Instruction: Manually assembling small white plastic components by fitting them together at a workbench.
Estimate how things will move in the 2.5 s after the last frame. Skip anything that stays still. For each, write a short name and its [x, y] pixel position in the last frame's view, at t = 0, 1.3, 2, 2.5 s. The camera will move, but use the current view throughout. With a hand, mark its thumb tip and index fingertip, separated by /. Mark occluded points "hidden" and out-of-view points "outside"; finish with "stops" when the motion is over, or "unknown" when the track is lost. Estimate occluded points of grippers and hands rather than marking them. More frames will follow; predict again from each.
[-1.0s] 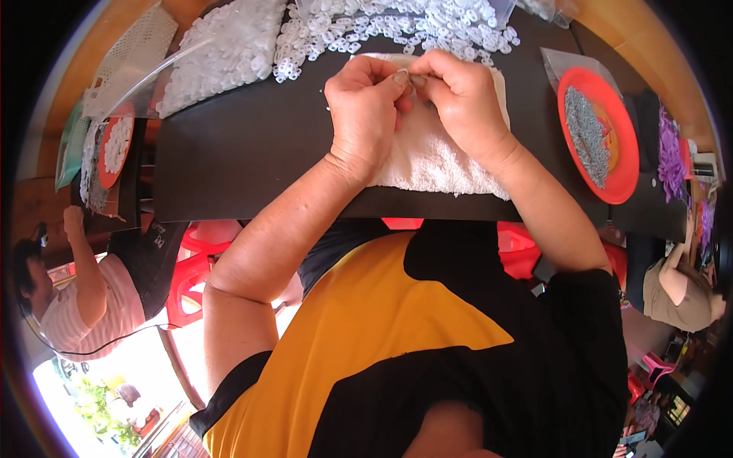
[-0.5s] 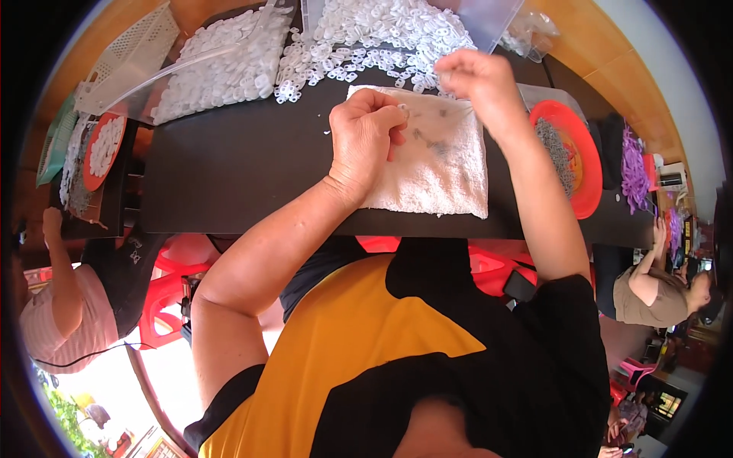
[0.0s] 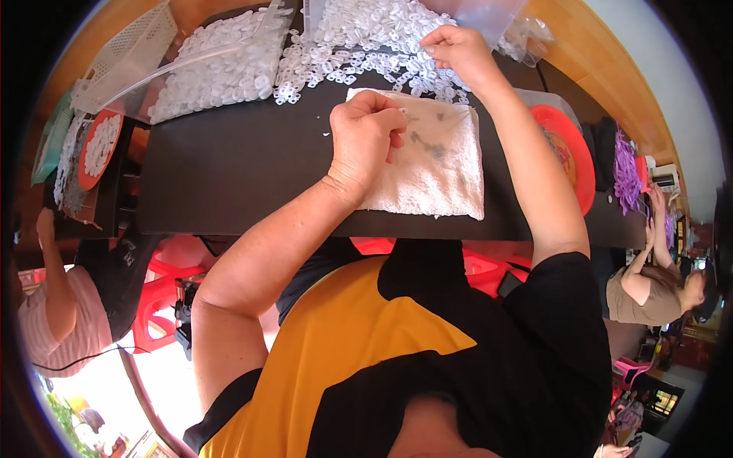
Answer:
small white plastic piece with metal spring: [403, 111] [395, 90] [399, 92] [412, 105]
small white plastic ring-shaped piece: [429, 49] [411, 90] [406, 89] [416, 100]
left hand: [402, 116]/[401, 116] [390, 91]/[388, 93] [398, 96]/[394, 96] [415, 107]/[410, 85]
right hand: [429, 50]/[421, 46] [419, 87]/[405, 78] [416, 86]/[403, 82] [426, 89]/[419, 104]

